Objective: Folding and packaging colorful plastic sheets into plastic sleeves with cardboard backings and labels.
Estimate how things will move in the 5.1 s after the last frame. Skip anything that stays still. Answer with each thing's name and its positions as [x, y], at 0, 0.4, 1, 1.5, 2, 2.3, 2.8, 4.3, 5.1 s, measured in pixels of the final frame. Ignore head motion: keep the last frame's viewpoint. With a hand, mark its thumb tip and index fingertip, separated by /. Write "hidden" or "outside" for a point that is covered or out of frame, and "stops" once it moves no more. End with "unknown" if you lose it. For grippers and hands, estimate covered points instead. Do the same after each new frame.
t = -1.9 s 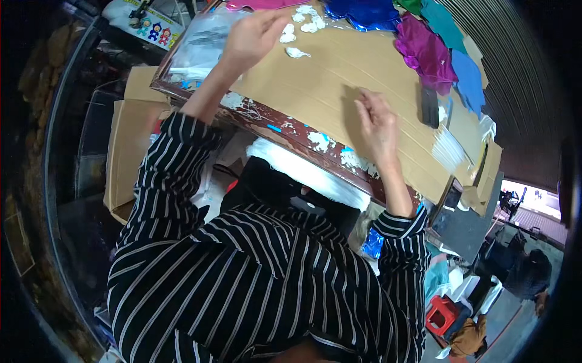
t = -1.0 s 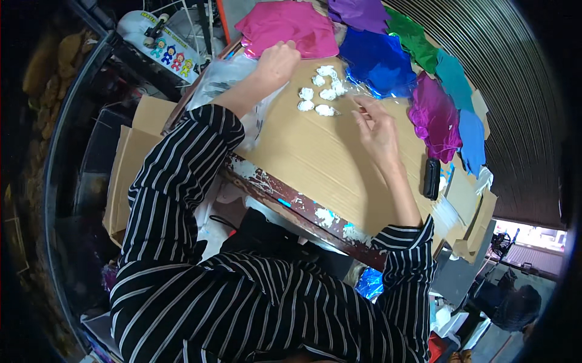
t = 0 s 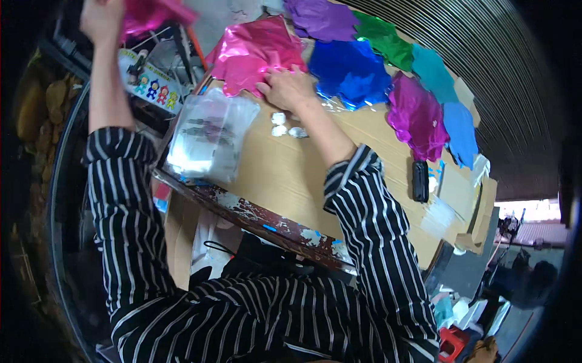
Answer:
pink foil sheet: [153, 13] [382, 71] [379, 193] [357, 194] [358, 191] [334, 228] stops
dark blue foil sheet: [350, 71] [350, 71] [350, 71] [350, 71] [349, 65] [354, 68] [349, 68] [437, 151] [346, 174]
left hand: outside [486, 17]/outside [342, 221]/[350, 219] [322, 218]/[327, 210] [353, 94]/[345, 90] [349, 85]/[340, 82] [349, 85]/[342, 81] [369, 169]/[377, 159] [313, 210]/[315, 200]
right hand: [257, 85]/[268, 79] [386, 78]/[322, 81] [434, 218]/[411, 198] [351, 225]/[360, 198] [351, 238]/[366, 207] [380, 218]/[392, 186] [366, 98]/[371, 77] [458, 155]/[433, 137] [352, 223]/[357, 191]

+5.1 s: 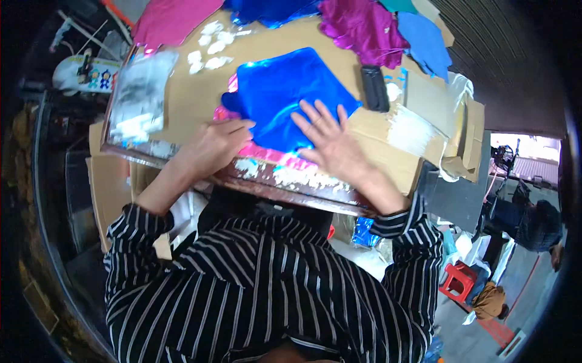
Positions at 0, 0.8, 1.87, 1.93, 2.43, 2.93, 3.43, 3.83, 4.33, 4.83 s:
pink foil sheet: [266, 154] [266, 154] [266, 154] [266, 154] [266, 154] [266, 154] [266, 154] [237, 148] [236, 143] [236, 134]
dark blue foil sheet: [286, 98] [305, 124] [297, 118] [297, 118] [297, 118] [297, 118] [297, 118] [258, 124] [250, 131] [243, 132]
magenta foil sheet: [364, 29] [363, 20] [369, 30] [367, 26] [365, 15] [347, 48] [318, 102] [315, 104] [303, 113] [306, 127]
left hand: [246, 140]/[247, 129] [372, 54]/[363, 46] [374, 36]/[369, 32] [370, 31]/[367, 26] [375, 4]/outside unknown
right hand: [301, 151]/[297, 112] [316, 175]/[323, 130] [377, 60]/[380, 42] [372, 62]/[374, 45] [357, 36]/[359, 22] [367, 33]/[371, 27] [399, 97]/[365, 99] [357, 117]/[362, 122] [350, 128]/[355, 132] [328, 157]/[351, 132]

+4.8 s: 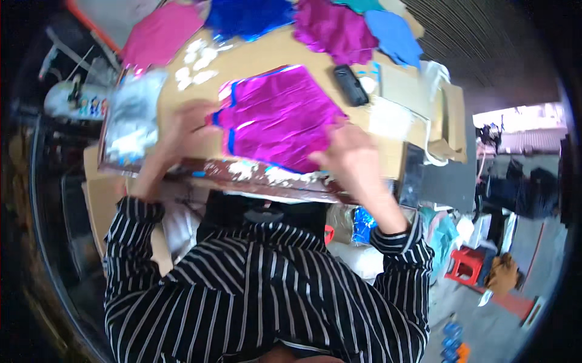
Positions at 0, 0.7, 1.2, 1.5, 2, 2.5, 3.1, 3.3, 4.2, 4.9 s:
light blue foil sheet: [394, 37] [394, 32] [399, 51] [398, 44] [386, 46] [354, 52] [290, 127] [309, 122] [282, 125] [289, 124]
left hand: [215, 126]/[220, 107] [388, 53]/[388, 53] [387, 44]/[383, 44] [391, 44]/[383, 36] outside [300, 60]/[316, 59] [235, 161]/[243, 149] [245, 155]/[256, 143] outside outside
right hand: [313, 152]/[332, 126] [418, 149]/[422, 130] [429, 116]/[428, 106] [412, 70]/[409, 61] [382, 52]/[382, 41] [442, 56]/[401, 51] [338, 132]/[339, 127] [360, 137]/[363, 133] [298, 149]/[291, 107] [241, 2]/outside

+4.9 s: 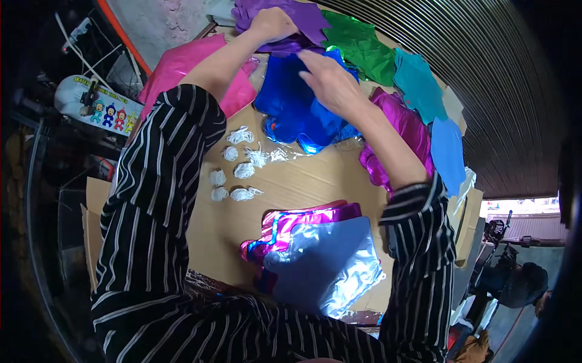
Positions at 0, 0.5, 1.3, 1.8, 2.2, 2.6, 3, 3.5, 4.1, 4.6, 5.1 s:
purple foil sheet: [289, 20] [296, 16] [401, 139] [301, 243] [304, 248] [309, 249] stops
green foil sheet: [360, 47] [360, 47] [360, 47] [360, 47] [357, 43] [355, 46] [363, 56] [353, 46] [446, 189] [305, 239] [308, 256]
left hand: [294, 34]/[291, 27] [299, 3]/outside [357, 224]/[360, 219] [305, 246]/[312, 234] [358, 71]/[356, 69] [356, 62]/[356, 61] [365, 54]/[356, 50] outside [413, 220]/[412, 212] [300, 302]/[311, 300] [424, 115]/[419, 107]
right hand: [303, 75]/[301, 55] [265, 56]/[277, 39] [426, 109]/[415, 105] [321, 286]/[317, 255] [334, 291]/[331, 256] [370, 237]/[375, 199] [373, 106]/[376, 89] [344, 72]/[349, 62] [457, 165]/[394, 156] [348, 289]/[359, 261] [363, 296]/[378, 265]

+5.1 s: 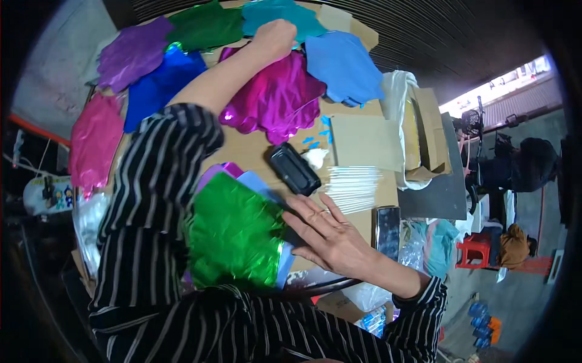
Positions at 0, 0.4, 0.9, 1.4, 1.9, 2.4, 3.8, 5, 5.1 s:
light blue foil sheet: [259, 186] [259, 186] [259, 186] [259, 186] [259, 186] hidden [283, 248] [275, 258] [273, 259]
purple foil sheet: [218, 172] [218, 172] [218, 172] [218, 172] [218, 172] [218, 172] [174, 172] [170, 175] [179, 171]
green foil sheet: [236, 231] [236, 231] [236, 231] [236, 231] [236, 231] [236, 231] [180, 185] [188, 173] [194, 170]
teal foil sheet: [282, 16] [294, 25] [293, 26] [275, 86] [239, 271] [238, 241] [226, 241] [210, 255] [211, 255]
left hand: [298, 44]/[290, 41] [295, 35]/[288, 34] [297, 33]/[283, 31] outside [229, 264]/[237, 259] [176, 251]/[156, 224] [175, 220]/[160, 185] [166, 230]/[162, 206] [166, 231]/[162, 207]
right hand: [297, 254]/[289, 214] [349, 215]/[346, 181] [313, 53]/[310, 36] [288, 49]/[301, 37] [338, 188]/[333, 157] [293, 238]/[296, 209] [304, 204]/[289, 171] [292, 215]/[286, 184] [298, 219]/[292, 188]

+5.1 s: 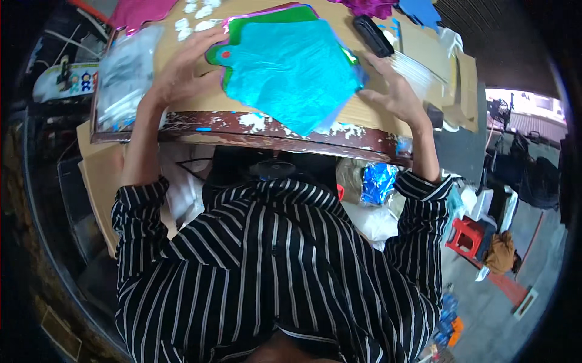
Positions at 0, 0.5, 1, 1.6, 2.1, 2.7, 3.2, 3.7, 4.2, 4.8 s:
light blue foil sheet: [329, 122] [336, 117] [337, 114] [311, 112] [299, 112] hidden hidden hidden hidden hidden
purple foil sheet: [259, 13] [233, 26] hidden hidden hidden hidden hidden hidden hidden hidden
teal foil sheet: [289, 73] [292, 69] [289, 70] [284, 64] [290, 59] stops
left hand: [222, 68]/[232, 36] [229, 67]/[237, 42] [227, 65]/[238, 38] [226, 64]/[236, 33] [220, 64]/[230, 36] [221, 67]/[231, 38] [221, 67]/[230, 36] [217, 67]/[228, 37] [218, 45]/[224, 28] [208, 44]/[213, 26]
right hand: [364, 85]/[366, 54] [361, 78]/[357, 51] [361, 98]/[347, 77] [349, 97]/[339, 76] [364, 82]/[365, 48] [361, 72]/[355, 48] [357, 68]/[354, 44] [361, 63]/[352, 42] [367, 67]/[358, 56] [363, 65]/[357, 53]

